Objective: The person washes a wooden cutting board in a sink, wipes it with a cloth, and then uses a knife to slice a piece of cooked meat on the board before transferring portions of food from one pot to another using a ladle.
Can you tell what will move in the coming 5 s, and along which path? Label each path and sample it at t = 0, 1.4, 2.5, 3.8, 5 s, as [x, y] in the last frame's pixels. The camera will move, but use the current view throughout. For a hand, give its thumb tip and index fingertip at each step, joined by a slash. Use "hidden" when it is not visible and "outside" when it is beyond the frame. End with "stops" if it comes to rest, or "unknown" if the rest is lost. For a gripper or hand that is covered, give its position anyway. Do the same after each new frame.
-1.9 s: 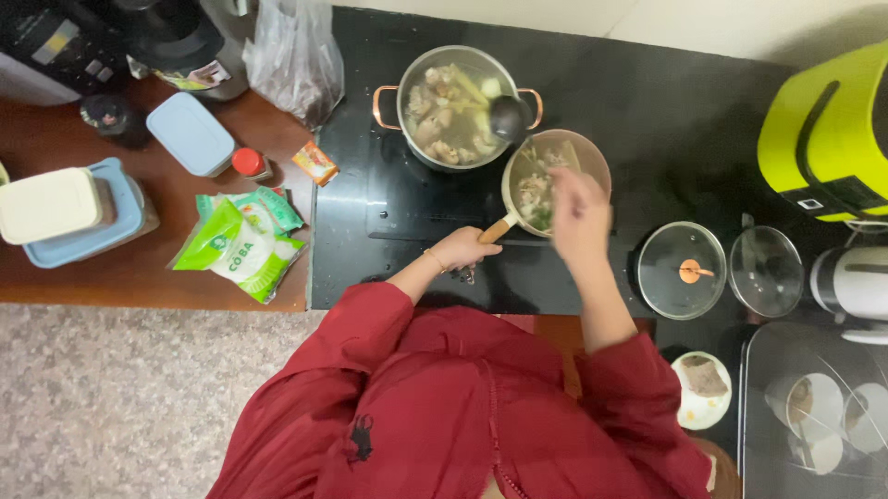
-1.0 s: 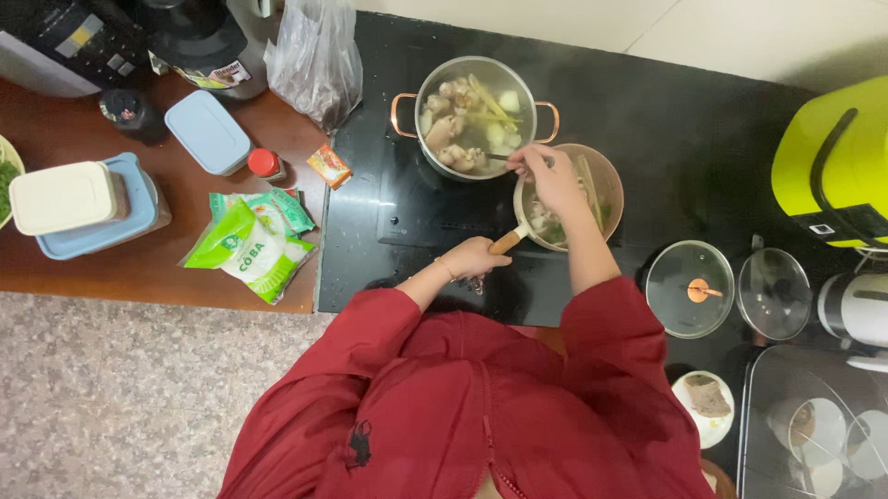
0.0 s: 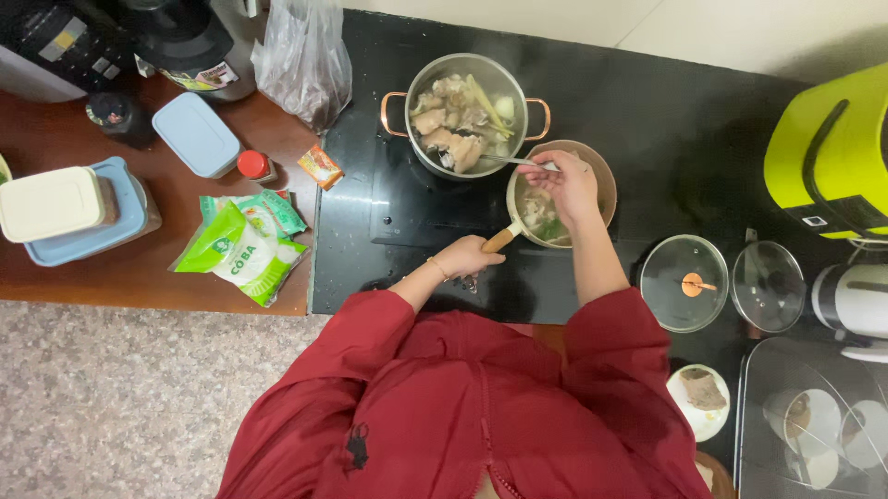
metal ladle with dark bowl: [494, 158] [589, 192] [581, 231] [557, 159] [500, 128]
large pale piece of meat: [455, 147] [555, 164] [554, 213] hidden hidden
left hand: [508, 266]/[496, 267] [504, 266]/[491, 267] [503, 264]/[491, 264] [502, 257]/[492, 243] [506, 255]/[495, 244]
right hand: [554, 156]/[531, 160] [657, 217]/[640, 215] [590, 281]/[585, 277] [570, 226]/[564, 216] [509, 157]/[508, 164]

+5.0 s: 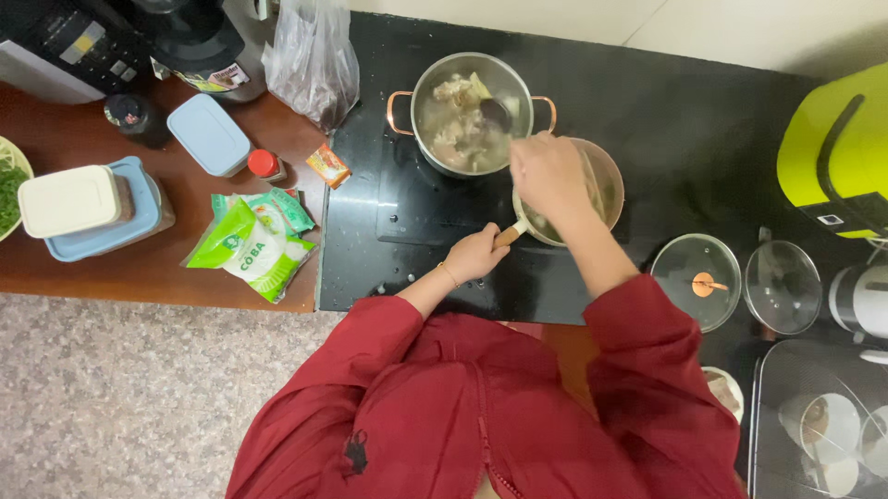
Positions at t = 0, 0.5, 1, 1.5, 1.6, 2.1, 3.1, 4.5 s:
metal ladle with dark bowl: [505, 128] [491, 133] [496, 139] [559, 152] [594, 168] [618, 229] stops
small bony piece of meat: hidden [463, 120] [465, 131] [531, 128] [566, 143] [596, 213] [599, 211] [595, 220]
left hand: [512, 255]/[501, 244] [510, 256]/[500, 244] [510, 256]/[499, 245] [508, 259]/[497, 246] [507, 259]/[497, 246] [506, 257]/[496, 245] [513, 262]/[503, 263] [521, 263]/[507, 263]
right hand: [514, 156]/[513, 163] [532, 142]/[515, 144] [532, 164]/[516, 160] [625, 188]/[607, 184] [653, 204]/[633, 199] [641, 272]/[627, 266] [621, 278]/[620, 270] [639, 253]/[632, 252]

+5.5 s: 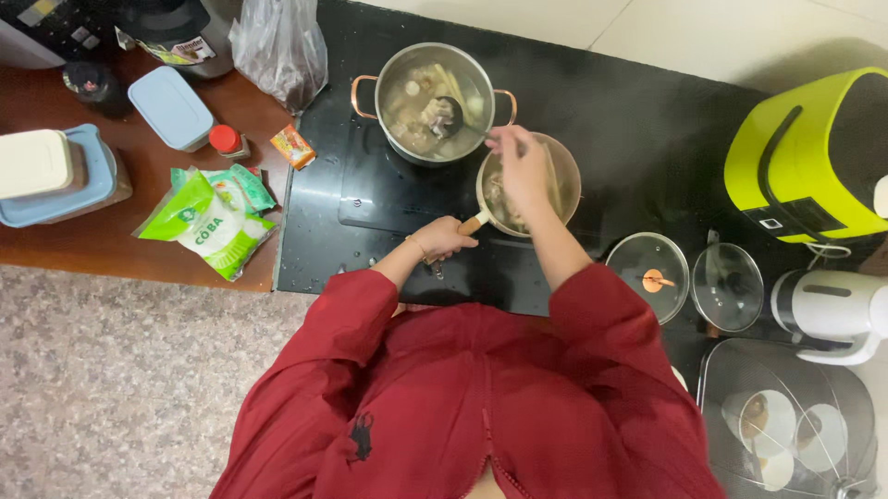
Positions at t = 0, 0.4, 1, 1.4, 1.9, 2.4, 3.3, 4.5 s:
metal ladle with dark bowl: [466, 126] [485, 103] [561, 182] [566, 206] [572, 191] [571, 190] [566, 197] [637, 196]
saucepan with wooden handle: [529, 184] [526, 186] [528, 184] [528, 185] [527, 184] [527, 184] [528, 185] [615, 153]
left hand: [483, 251]/[470, 252] [482, 251]/[470, 252] [480, 249]/[468, 249] [480, 249]/[469, 249] [479, 249]/[468, 249] [479, 249]/[469, 249] [478, 249]/[468, 250] [574, 222]/[560, 226]
right hand: [505, 140]/[490, 142] [515, 153]/[506, 146] [561, 233]/[561, 222] [578, 252]/[577, 243] [614, 217]/[594, 214] [610, 215]/[591, 212] [626, 226]/[606, 222] [633, 248]/[634, 240]

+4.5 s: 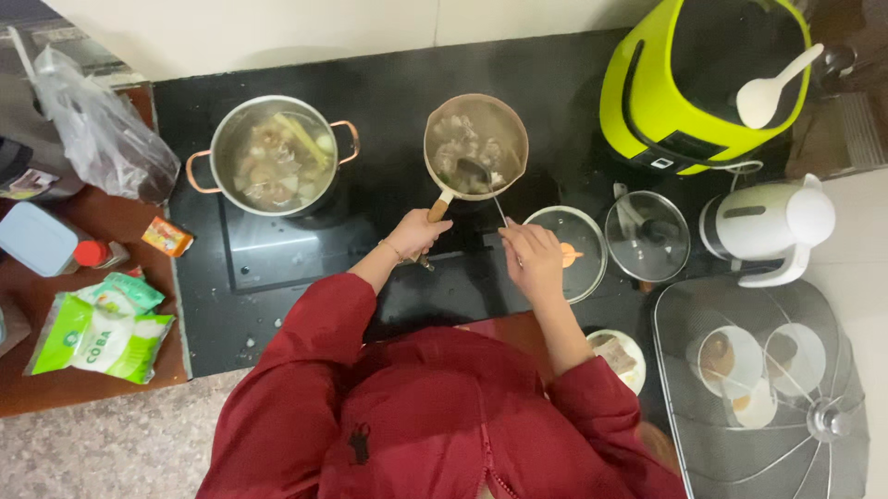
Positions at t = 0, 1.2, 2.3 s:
metal ladle with dark bowl: [490, 190] [526, 150] [563, 182]
saucepan with wooden handle: [476, 147] [495, 134] [491, 138]
left hand: [454, 227]/[445, 234] [480, 198]/[462, 212] [404, 281]/[354, 243]
right hand: [504, 242]/[500, 235] [542, 220]/[536, 213] [650, 223]/[627, 225]

